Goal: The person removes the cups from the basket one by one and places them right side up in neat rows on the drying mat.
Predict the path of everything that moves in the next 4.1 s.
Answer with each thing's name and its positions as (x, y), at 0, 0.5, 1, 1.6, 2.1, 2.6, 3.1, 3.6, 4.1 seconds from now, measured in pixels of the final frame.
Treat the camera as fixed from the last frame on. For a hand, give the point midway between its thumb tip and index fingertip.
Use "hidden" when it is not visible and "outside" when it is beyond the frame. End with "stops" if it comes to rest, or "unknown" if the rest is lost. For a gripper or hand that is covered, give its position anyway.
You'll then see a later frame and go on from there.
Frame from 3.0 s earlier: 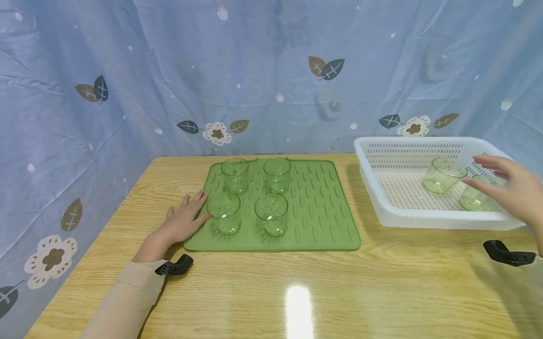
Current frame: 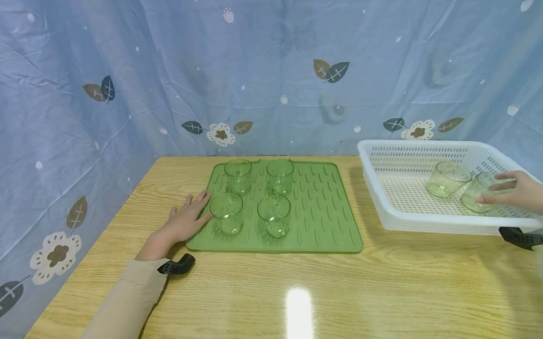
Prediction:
green glass cup: hidden hidden (493, 176) (485, 173) (484, 166) (473, 158) (447, 157) (422, 158) (393, 162)

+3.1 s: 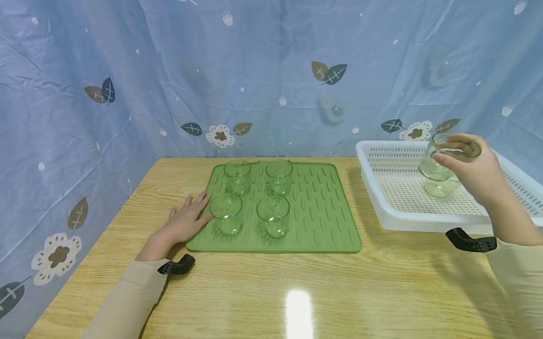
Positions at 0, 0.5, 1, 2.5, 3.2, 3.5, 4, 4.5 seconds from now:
green glass cup: (444, 157) (419, 158) (391, 162) (323, 173) (320, 175) stops
right hand: (444, 146) (417, 147) (388, 151) (319, 167) (318, 166) (319, 166) stops

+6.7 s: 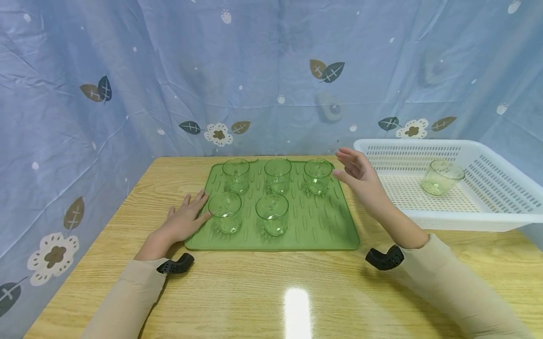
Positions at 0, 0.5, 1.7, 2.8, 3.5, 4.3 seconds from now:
right hand: (339, 159) (365, 163) (445, 151) (448, 161) (447, 172) (451, 163)

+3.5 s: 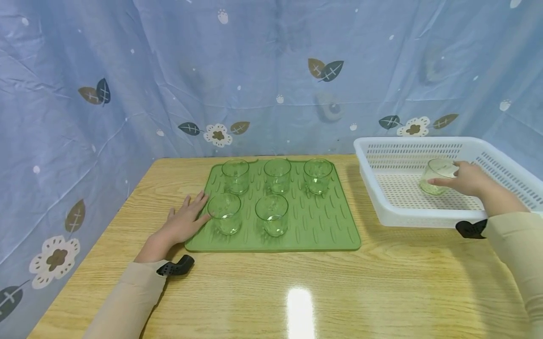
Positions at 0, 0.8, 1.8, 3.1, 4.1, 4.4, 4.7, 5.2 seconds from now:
green glass cup: (439, 176) (442, 169) (459, 163) (427, 155) (369, 172) (354, 181) (342, 191) (328, 207)
right hand: (448, 170) (452, 160) (467, 150) (422, 147) (363, 164) (346, 177) (333, 186) (320, 206)

